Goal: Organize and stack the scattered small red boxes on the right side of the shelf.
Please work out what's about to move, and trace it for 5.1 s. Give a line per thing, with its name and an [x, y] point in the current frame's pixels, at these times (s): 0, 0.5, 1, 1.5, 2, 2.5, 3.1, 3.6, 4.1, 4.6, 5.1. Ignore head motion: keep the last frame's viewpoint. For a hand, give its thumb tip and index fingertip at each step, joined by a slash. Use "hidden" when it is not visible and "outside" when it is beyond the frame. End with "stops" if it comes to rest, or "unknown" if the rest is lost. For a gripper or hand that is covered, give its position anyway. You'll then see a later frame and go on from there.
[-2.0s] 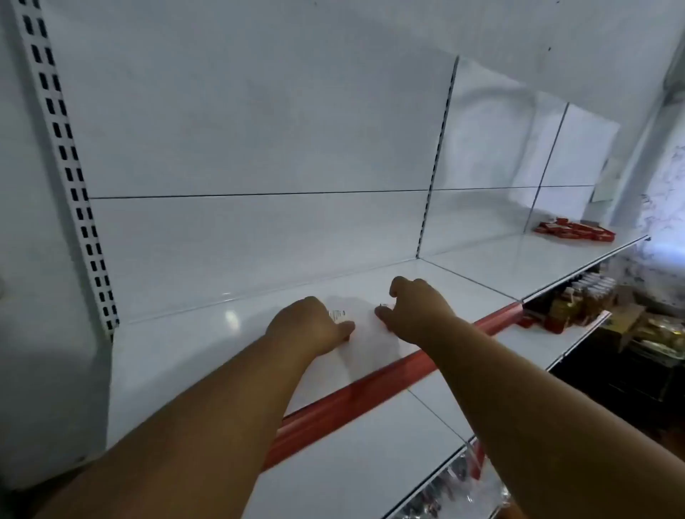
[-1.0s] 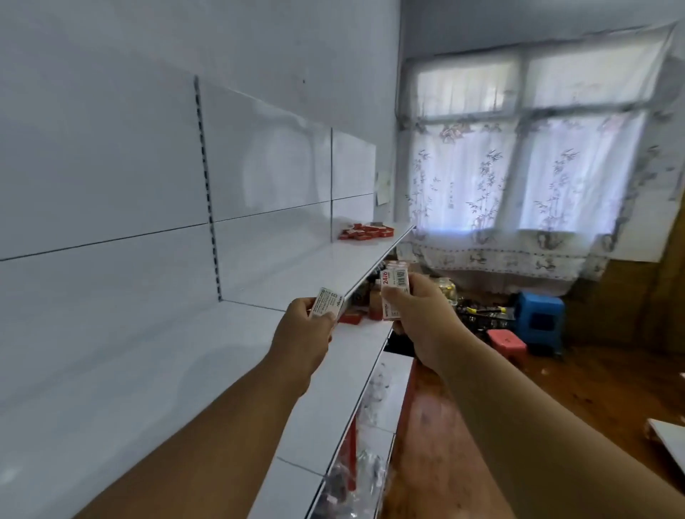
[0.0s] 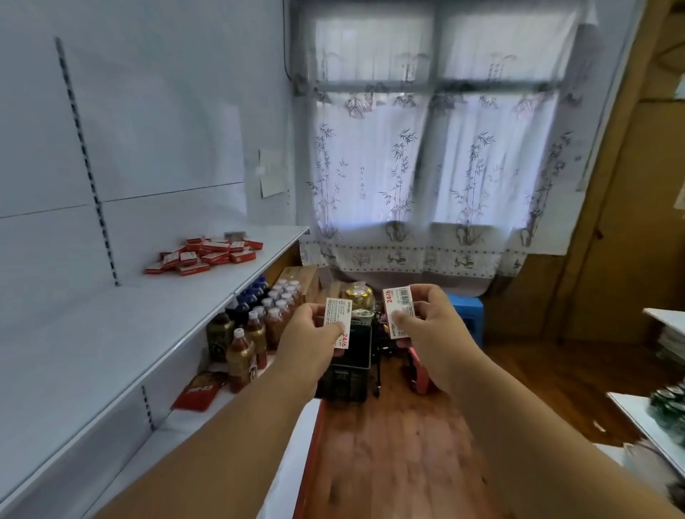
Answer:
small red staple box: [338, 320] [361, 259] [300, 216] [242, 223] [223, 234] [235, 227] stops
small red staple box: [399, 309] [392, 250] [322, 209] [256, 214] [245, 229] [242, 235] stops
small red staple box: hidden hidden hidden hidden hidden hidden [244, 241] [240, 221] [247, 214] [256, 224] [254, 226]
small red staple box: hidden hidden hidden hidden hidden [240, 236] [244, 222] [242, 217] [256, 211] [259, 220] [259, 226]
left hand: [338, 321]/[330, 304] [365, 256]/[361, 248] [306, 212]/[299, 208] [257, 222]/[238, 210] [231, 226]/[220, 225] [253, 237]/[251, 232] [253, 241]/[246, 231] [252, 220]/[243, 215] [250, 211]/[245, 201] [258, 219]/[254, 214] [254, 220]/[248, 217]
right hand: [393, 310]/[401, 292] [388, 253]/[389, 244] [318, 214]/[319, 207] [258, 213]/[255, 218] [241, 221]/[243, 220] [251, 232]/[239, 232] [248, 220]/[247, 219] [250, 218]/[243, 213] [262, 210]/[258, 207] [264, 214]/[263, 211] [258, 214]/[254, 212]

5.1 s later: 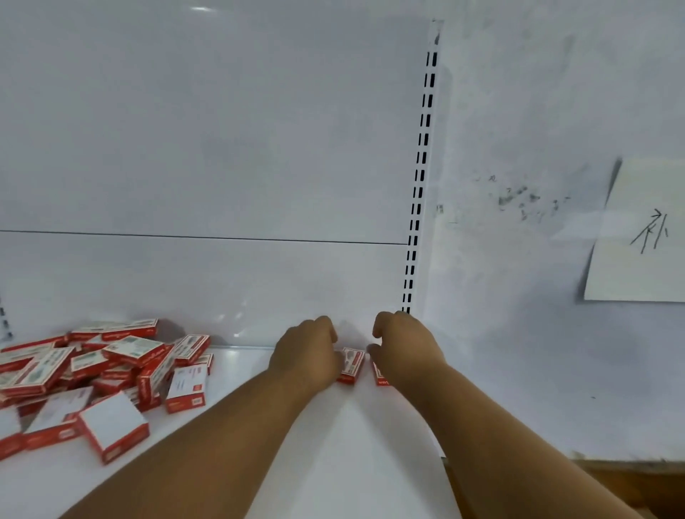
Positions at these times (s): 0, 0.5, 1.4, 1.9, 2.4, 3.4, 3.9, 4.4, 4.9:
white-topped red box: [113, 425] [113, 425] outside outside outside hidden hidden outside outside
white-topped red box: [187, 387] [187, 387] [106, 356] outside outside hidden hidden hidden outside
small red staple box: hidden hidden hidden hidden hidden hidden outside outside [121, 308]
small red staple box: hidden hidden hidden hidden hidden outside [16, 307] [47, 276] [171, 295]
left hand: [339, 350]/[334, 336] [126, 378]/[145, 369] outside outside outside [10, 332]/[19, 326] [6, 346]/[31, 336] [17, 308]/outside [151, 312]/[152, 294]
right hand: [373, 341]/[377, 332] [184, 345]/[187, 353] [36, 350]/[30, 349] outside outside outside/[33, 337] [47, 294]/[49, 288] [42, 291]/[74, 269] [197, 299]/[209, 283]

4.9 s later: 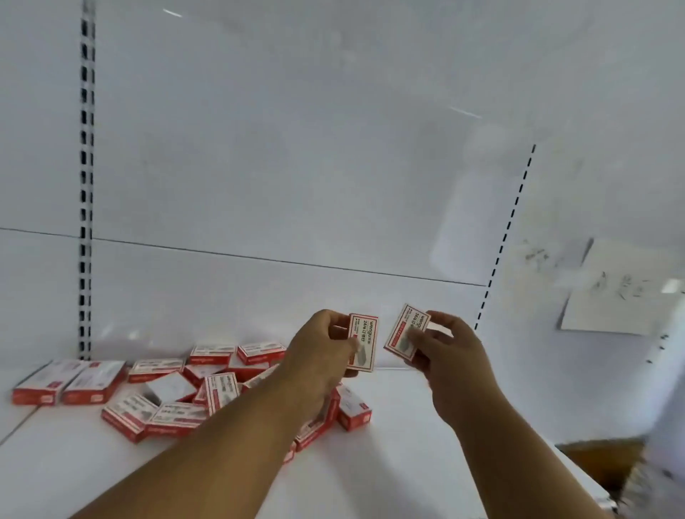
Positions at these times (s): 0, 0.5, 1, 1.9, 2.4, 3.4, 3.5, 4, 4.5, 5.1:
small red staple box: hidden [297, 375] [297, 375] [297, 375] [328, 362] [441, 369] [473, 361] [475, 372] [474, 375] [471, 379]
small red staple box: hidden [322, 398] [322, 398] [322, 398] [322, 398] [322, 398] [322, 398] [322, 398] [322, 398] [319, 373]
small red staple box: [362, 341] [468, 402] [478, 416] stops
small red staple box: [408, 332] [497, 404] [500, 414] stops
small red staple box: hidden hidden hidden hidden [282, 381] [393, 371] [427, 366] [454, 372] [452, 379] [452, 379]
left hand: [352, 342]/[353, 326] [460, 399]/[462, 398] [480, 414]/[463, 412] [289, 381]/[286, 370] [280, 390]/[268, 358] [405, 374]/[389, 358] [437, 370]/[427, 351] [458, 372]/[456, 366] [444, 365]/[437, 353] [293, 385]/[301, 376]
right hand: [411, 334]/[418, 321] [498, 399]/[493, 391] [504, 399]/[498, 391] [320, 370]/[317, 348] [323, 378]/[327, 340] [456, 358]/[444, 366] [488, 363]/[482, 362] [479, 363]/[491, 373] [458, 344]/[456, 344] [324, 389]/[332, 382]

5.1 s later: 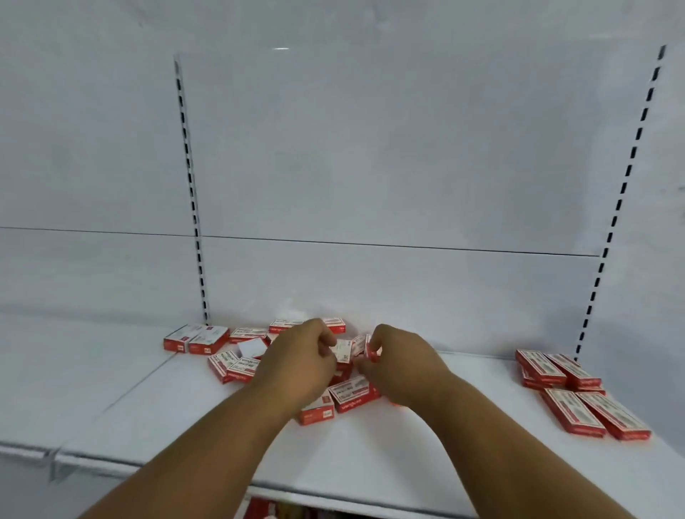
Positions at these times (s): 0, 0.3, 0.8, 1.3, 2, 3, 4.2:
small red staple box: [369, 339] [351, 327] [294, 315] [286, 317] [354, 320] [582, 409] [568, 405]
small red staple box: hidden hidden hidden [330, 316] [401, 320] [621, 412] [612, 410]
white-topped red box: [392, 381] [392, 381] [392, 381] [392, 381] [392, 381] [392, 381] [383, 361]
left hand: [329, 348]/[337, 341] [334, 324]/[354, 337] [290, 310]/[299, 307] [289, 321]/[288, 310] [353, 325]/[351, 312] [578, 400]/[550, 369] [340, 391]/[306, 369]
right hand: [359, 355]/[370, 350] [360, 335]/[361, 328] [307, 347]/[330, 334] [347, 307]/[330, 314] [403, 321]/[415, 294] [623, 394]/[617, 387] [373, 370]/[398, 342]

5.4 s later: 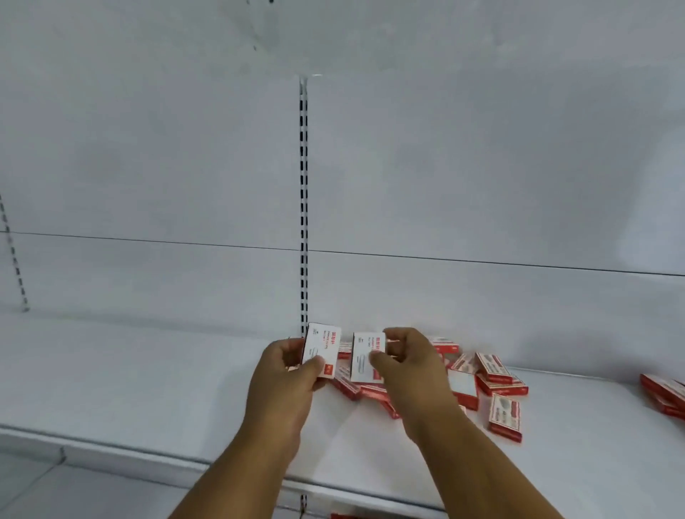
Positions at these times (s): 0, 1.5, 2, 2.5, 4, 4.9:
white-topped red box: [321, 350] [262, 376] stops
white-topped red box: [368, 356] hidden hidden [296, 380] stops
small red staple box: hidden hidden [367, 343] [493, 355] [677, 384] [678, 384]
small red staple box: hidden [400, 341] [451, 351] [555, 351] outside outside
left hand: [317, 358]/[310, 343] [348, 382]/[353, 366] [356, 319]/[365, 342] [492, 366]/[498, 346] [676, 365]/[667, 374] [492, 374]/[499, 360]
right hand: [375, 354]/[380, 335] [382, 332]/[401, 335] [449, 346]/[443, 343] [553, 359]/[545, 339] outside [507, 362]/[496, 357]

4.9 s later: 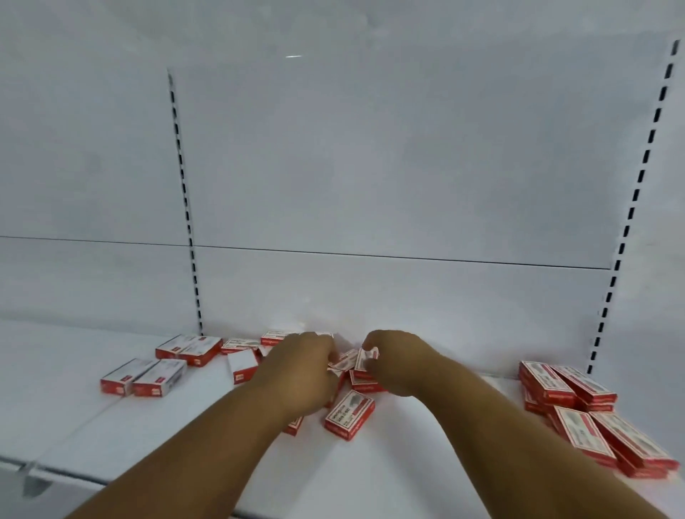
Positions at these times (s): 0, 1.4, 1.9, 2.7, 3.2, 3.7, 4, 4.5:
small red staple box: [341, 364] [341, 312] [366, 309] [634, 435] [617, 435] [599, 435] hidden hidden
small red staple box: [366, 361] [405, 316] [412, 299] [643, 433] hidden hidden hidden hidden
small red staple box: hidden hidden hidden [336, 422] [336, 422] [285, 412] [260, 407] [238, 376]
small red staple box: [276, 371] [276, 371] [276, 371] [276, 371] [276, 371] [281, 369] [284, 368] [307, 332]
left hand: [332, 370]/[349, 356] [349, 323]/[341, 311] [379, 326]/[359, 298] [603, 424]/[603, 415] [567, 406]/[559, 389] [294, 392]/[301, 375] [270, 402]/[278, 376] [253, 377]/[248, 368]
right hand: [368, 357]/[365, 352] [393, 326]/[394, 314] [416, 307]/[412, 296] [650, 426]/[680, 446] [587, 381]/[583, 365] [318, 375]/[312, 366] [273, 374]/[274, 362] [317, 322]/[297, 325]

